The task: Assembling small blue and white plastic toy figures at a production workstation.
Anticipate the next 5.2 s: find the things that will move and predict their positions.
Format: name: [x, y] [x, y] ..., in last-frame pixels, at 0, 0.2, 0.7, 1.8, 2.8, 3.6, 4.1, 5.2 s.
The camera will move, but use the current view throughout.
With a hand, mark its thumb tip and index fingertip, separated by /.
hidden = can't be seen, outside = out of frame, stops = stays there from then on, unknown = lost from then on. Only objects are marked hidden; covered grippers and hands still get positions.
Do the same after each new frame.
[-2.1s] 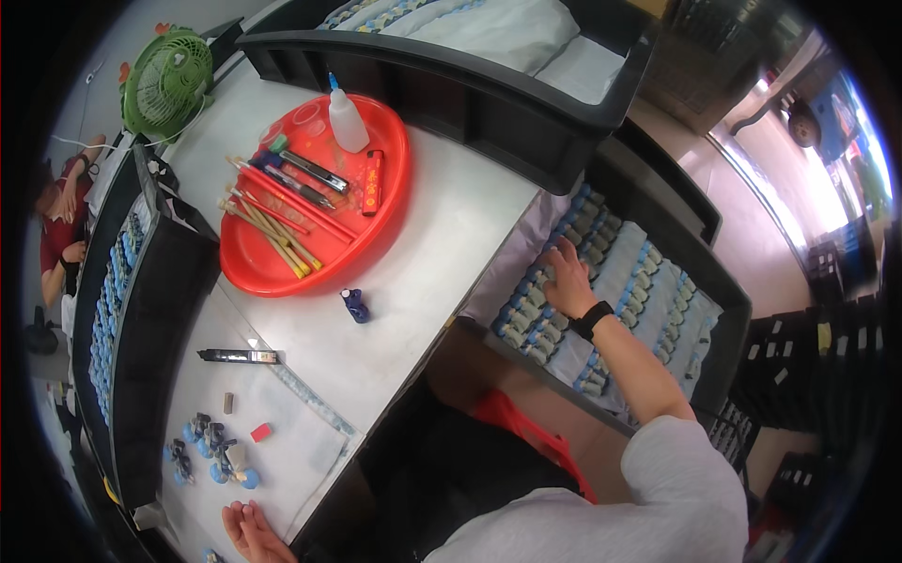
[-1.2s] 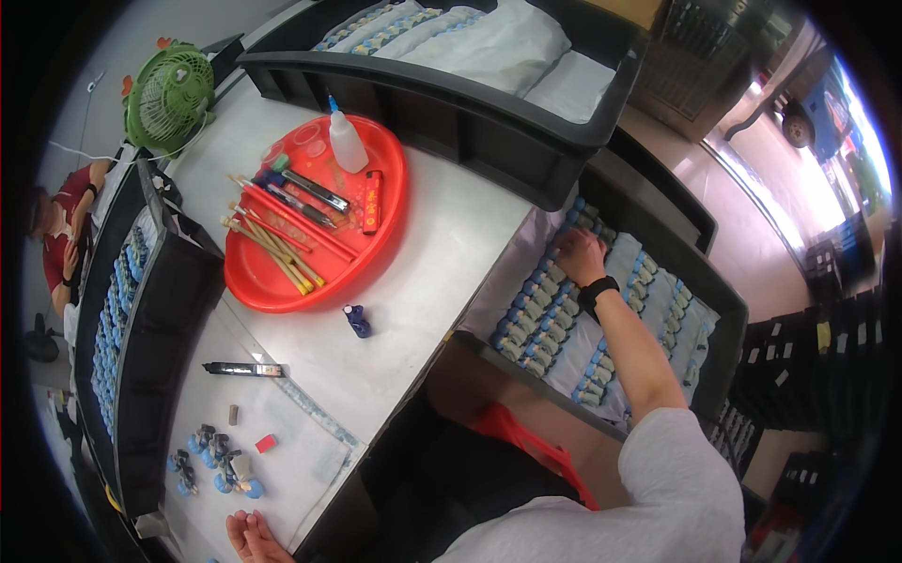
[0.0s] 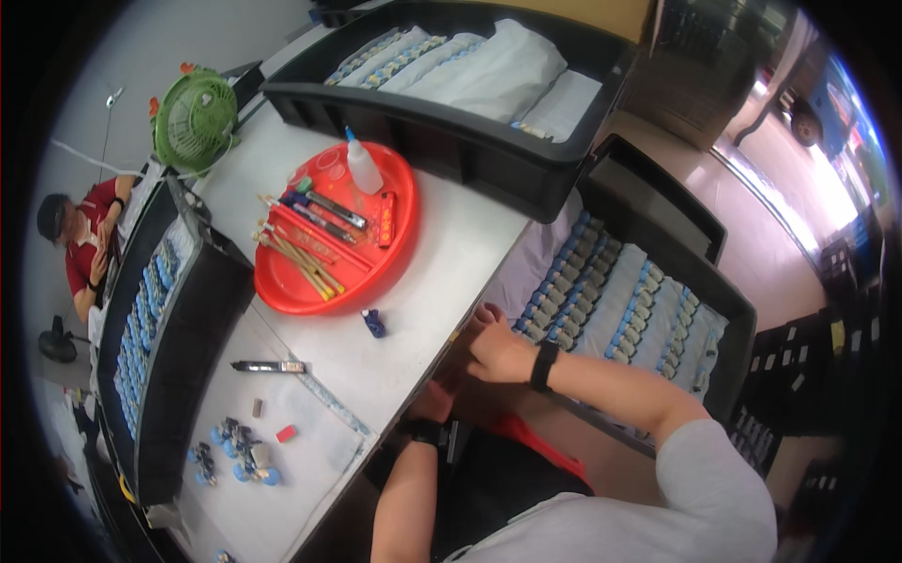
white tissue sheet: [524, 274] [515, 286] [528, 284] [594, 328] [621, 318] [611, 325] [606, 328] [603, 323]
left hand: [422, 366]/[442, 359] [416, 342]/[431, 334] [505, 342]/[503, 329] [600, 436]/[605, 420] [572, 372]/[564, 359] [564, 383]/[551, 371] [564, 384]/[547, 371] [435, 499]/[431, 474]
right hand: [471, 366]/[460, 337] [504, 386]/[490, 357] [565, 320]/[562, 295] [651, 361]/[654, 302] [681, 279]/[686, 242] [603, 271]/[613, 245] [593, 290]/[601, 269] [535, 343]/[528, 330]

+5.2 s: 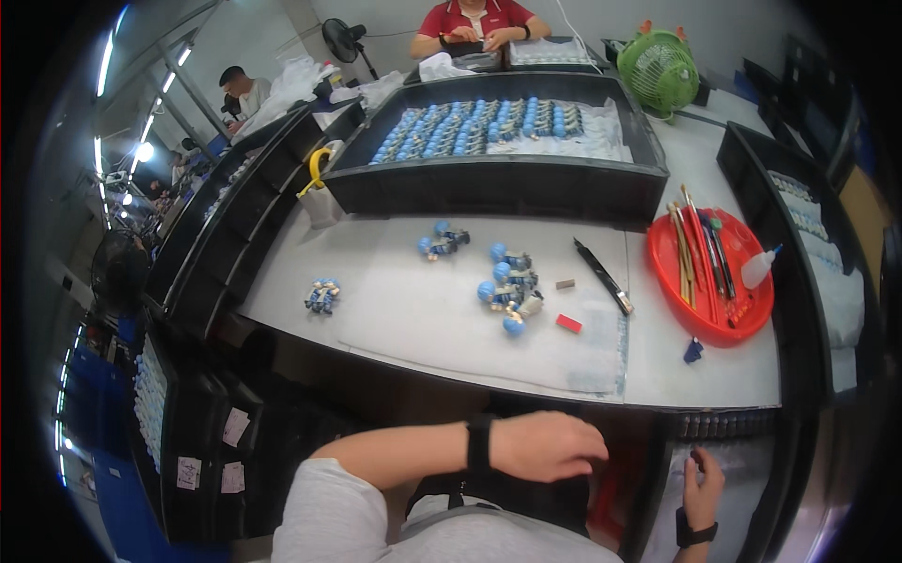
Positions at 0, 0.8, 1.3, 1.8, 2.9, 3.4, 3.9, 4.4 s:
left hand: [586, 470]/[603, 455] [452, 336]/[499, 299] [484, 333]/[547, 335] [361, 429]/[370, 397] [305, 407]/[307, 379] [334, 414]/[331, 387] [409, 436]/[402, 411] [482, 467]/[475, 449]
right hand: [693, 463]/[697, 453] [565, 371]/[563, 322] [600, 302]/[625, 262] [538, 360]/[557, 310] [537, 368]/[571, 323] [541, 362]/[576, 317] unknown

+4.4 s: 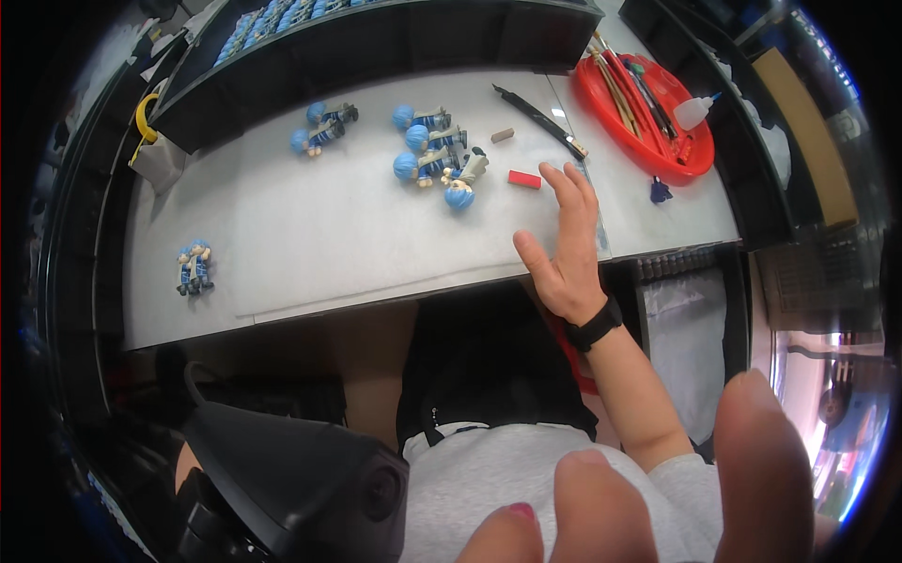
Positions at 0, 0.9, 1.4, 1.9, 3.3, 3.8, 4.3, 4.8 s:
blue-haired toy figure: [316, 139] [319, 143] [460, 210] stops
left hand: [599, 416]/[595, 401] [299, 159]/[301, 135] [443, 215]/[453, 199] [426, 204]/[441, 183] [431, 214]/[439, 178] [455, 239]/[441, 181] [441, 225]/[432, 180] [449, 229]/[439, 178]
right hand: [517, 235]/[550, 172] [465, 255]/[460, 209] [459, 250]/[465, 207] [457, 254]/[470, 204] [473, 246]/[472, 202] [472, 243]/[474, 196] [476, 249]/[482, 198] [472, 246]/[471, 206]

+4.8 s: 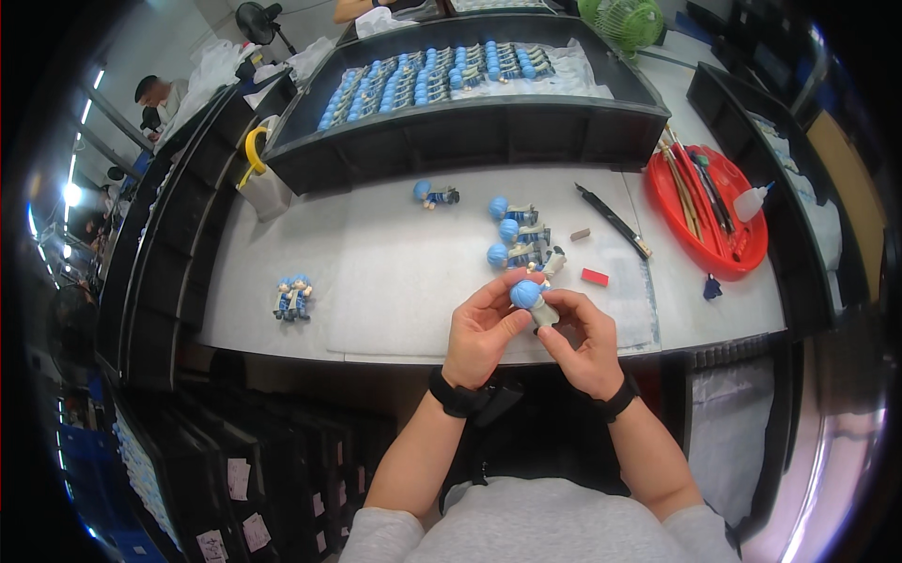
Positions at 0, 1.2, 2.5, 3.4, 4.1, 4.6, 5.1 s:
blue-haired toy figure: [534, 304] [544, 319] [548, 323] [547, 319] [778, 245] [819, 276] [806, 289]
small red and grey block: [581, 234] [581, 234] [577, 274] [581, 252] [588, 250] stops
left hand: [527, 314]/[523, 269] [541, 318]/[545, 283] [547, 321]/[553, 289] [542, 320]/[547, 286] [504, 319]/[506, 290] [496, 329]/[495, 309] [494, 340]/[493, 318]
right hand: [543, 330]/[547, 295] [605, 257]/[602, 238] [574, 288]/[574, 277] [579, 269]/[579, 255] [781, 265]/[782, 233] [821, 291]/[822, 288] [812, 303]/[813, 299]

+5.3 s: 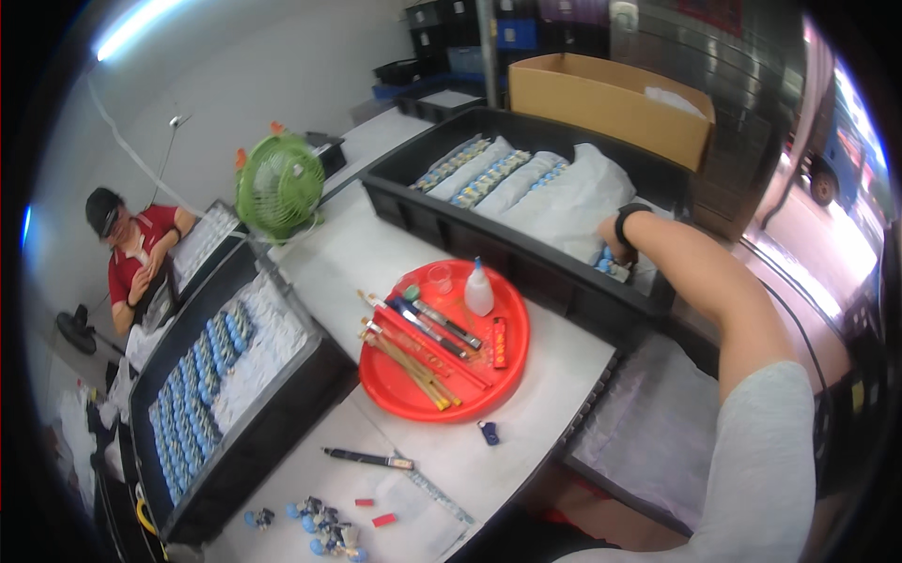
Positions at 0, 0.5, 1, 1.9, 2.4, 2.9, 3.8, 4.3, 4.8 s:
blue-haired toy figure: [259, 518] [259, 518] [280, 526] outside outside outside outside stops
blue-haired toy figure: [354, 545] [354, 545] [354, 545] [354, 545] [354, 545] [354, 545] [354, 545] outside outside
left hand: outside [339, 560]/[334, 545] [292, 539]/[277, 520] outside/[337, 549] outside/[338, 549] outside/[327, 559] [370, 554]/[348, 552] outside/[338, 552] outside/[337, 549]
right hand: [626, 263]/[625, 255] [568, 191]/[550, 177] outside outside/[358, 551] outside/[360, 551] outside/[367, 560] [384, 545]/[377, 528] outside/[364, 543] outside/[370, 559]

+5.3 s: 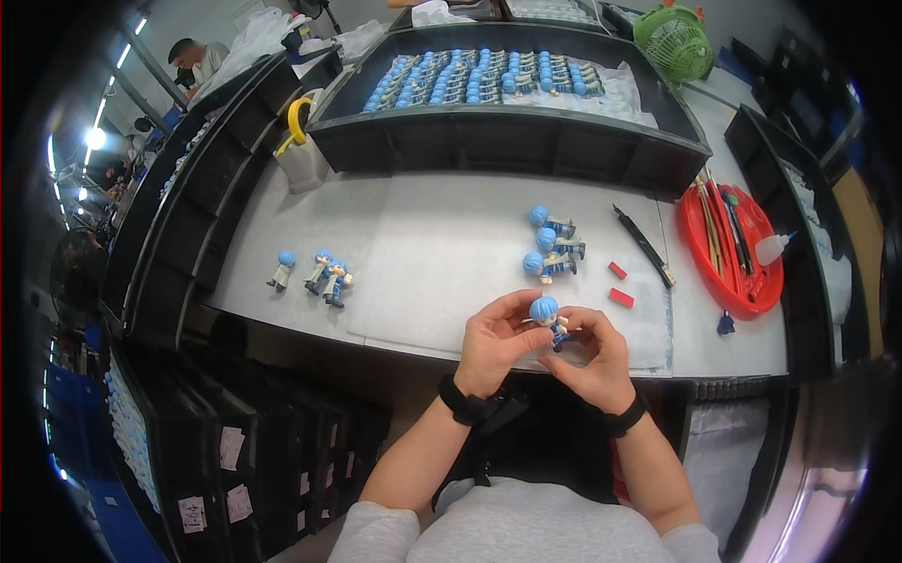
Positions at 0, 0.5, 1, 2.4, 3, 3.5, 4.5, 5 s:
blue-haired toy figure: [550, 320] [556, 326] [558, 323] [557, 333] stops
small red and grey block: [617, 270] [617, 270] [617, 270] hidden hidden hidden hidden [587, 311]
left hand: [548, 338]/[540, 288] [551, 345]/[543, 288] [552, 341]/[550, 298] [557, 323]/[568, 301] [560, 333]/[571, 306] stops
right hand: [548, 353]/[564, 327] [555, 342]/[571, 325] [553, 347]/[569, 326] [588, 315]/[583, 301] [578, 319]/[582, 297] [583, 319]/[592, 304] [629, 273]/[626, 263] [593, 313]/[584, 307]

